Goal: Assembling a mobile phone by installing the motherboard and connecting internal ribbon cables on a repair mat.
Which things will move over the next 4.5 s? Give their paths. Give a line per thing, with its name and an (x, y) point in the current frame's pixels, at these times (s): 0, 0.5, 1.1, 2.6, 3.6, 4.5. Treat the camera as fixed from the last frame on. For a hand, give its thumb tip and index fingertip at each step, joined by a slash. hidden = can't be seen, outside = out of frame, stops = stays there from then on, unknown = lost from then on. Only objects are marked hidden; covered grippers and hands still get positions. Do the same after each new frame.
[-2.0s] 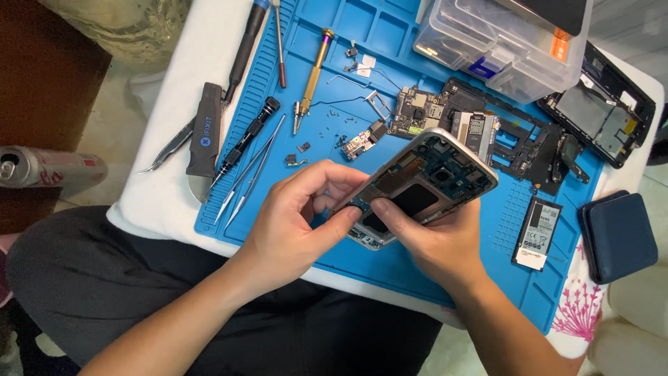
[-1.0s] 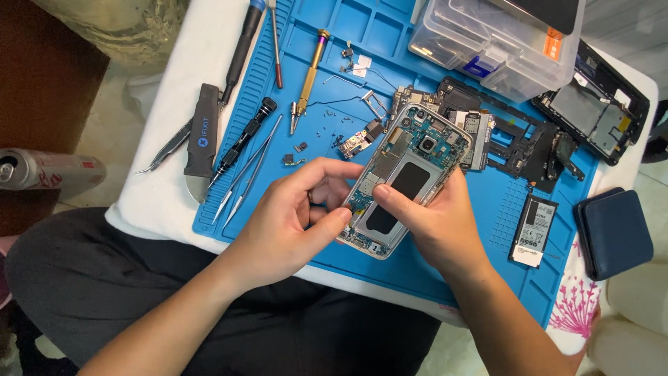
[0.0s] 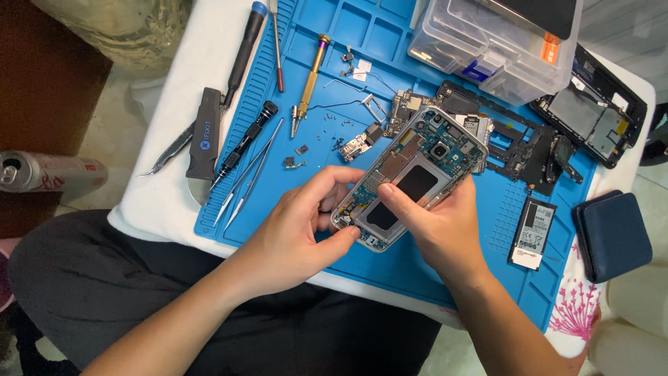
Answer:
opened silver phone chassis: (409, 180) (394, 174) (378, 210) (373, 223) (378, 206) (377, 208)
small dark flex component: (293, 164) (293, 164) (293, 164) (293, 164) hidden (338, 212)
left hand: (359, 229)/(370, 183) (330, 200)/(346, 156) (319, 201)/(341, 174) (289, 151)/(294, 144) (307, 184)/(305, 178) (337, 221)/(334, 207)
right hand: (384, 187)/(402, 149) (449, 159)/(457, 127) (513, 147)/(532, 127) (484, 135)/(497, 118) (347, 235)/(345, 178) (350, 201)/(350, 204)

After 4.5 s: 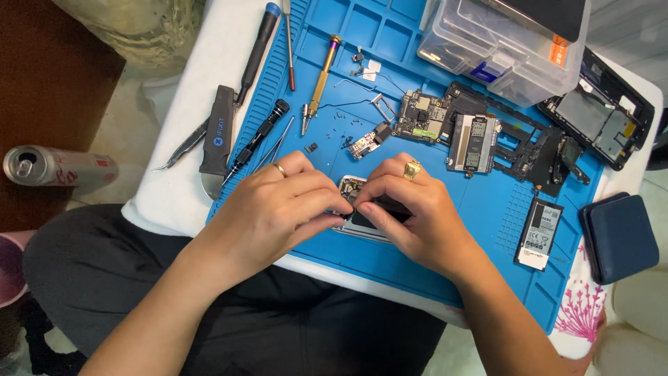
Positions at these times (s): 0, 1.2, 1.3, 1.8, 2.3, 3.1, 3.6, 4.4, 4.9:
opened silver phone chassis: (384, 211) (378, 203) (377, 203) (376, 204) (374, 206) (356, 194) (352, 194) (354, 199) (347, 202)
left hand: (344, 223)/(341, 209) (338, 219)/(329, 214) (338, 219)/(332, 213) (335, 219)/(326, 216) (339, 224)/(331, 213) (337, 209)/(328, 201) (331, 198)/(324, 189) (317, 196)/(338, 173) (320, 195)/(338, 176)
right hand: (357, 204)/(358, 206) (353, 208)/(353, 207) (352, 210)/(352, 206) (351, 206)/(352, 207) (340, 220)/(350, 207) (341, 215)/(349, 215) (336, 214)/(343, 216) (335, 214)/(333, 220) (336, 215)/(335, 219)

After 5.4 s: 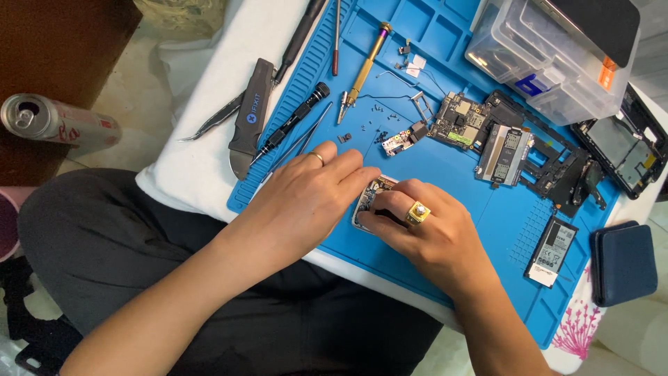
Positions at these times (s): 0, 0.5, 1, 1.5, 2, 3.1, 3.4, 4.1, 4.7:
opened silver phone chassis: (382, 207) (386, 210) (393, 212) (392, 207) (392, 207) (395, 210) (394, 206) (414, 221) (414, 221)
black precision screwdriver: (290, 121) (290, 121) (290, 121) (290, 121) (290, 121) (290, 121) (292, 118) (312, 134) (341, 146)
left hand: (349, 190)/(369, 173) (347, 190)/(368, 180) (361, 215)/(373, 171) (361, 212)/(371, 171) (361, 212)/(374, 168) (271, 88)/(285, 90) (289, 127)/(281, 118) (341, 143)/(335, 119) (361, 148)/(351, 137)
right hand: (367, 208)/(367, 214) (368, 218)/(364, 215) (382, 202)/(380, 200) (379, 198)/(378, 206) (389, 190)/(375, 203) (385, 211)/(368, 214) (386, 209)/(368, 214) (440, 177)/(420, 183) (435, 174)/(418, 179)

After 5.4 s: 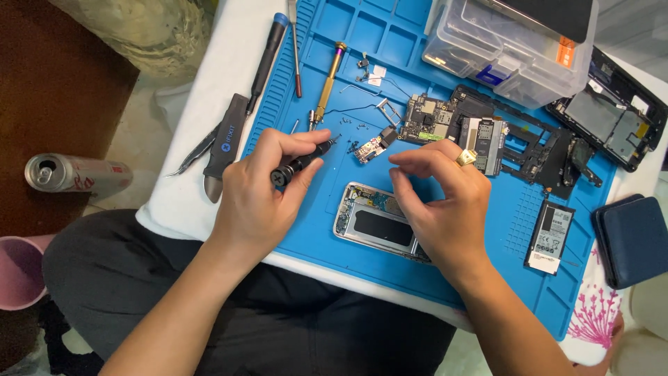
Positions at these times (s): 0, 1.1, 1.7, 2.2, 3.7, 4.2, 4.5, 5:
opened silver phone chassis: (387, 222) (388, 222) (388, 222) (386, 221) (373, 207) (372, 208) (369, 211) (370, 215)
black precision screwdriver: (303, 162) (310, 199) (310, 199) (312, 198) hidden hidden hidden hidden
left hand: (317, 162)/(307, 152) (333, 202)/(318, 194) (333, 204)/(318, 198) (332, 207)/(315, 187) (353, 230)/(349, 220) (356, 234)/(348, 220) (355, 239)/(359, 227) (342, 226)/(350, 225)
right hand: (394, 167)/(392, 161) (363, 192)/(374, 177) (366, 189)/(377, 186) (356, 202)/(366, 184) (350, 214)/(359, 222) (355, 222)/(375, 237) (350, 235)/(365, 233) (355, 232)/(367, 232)

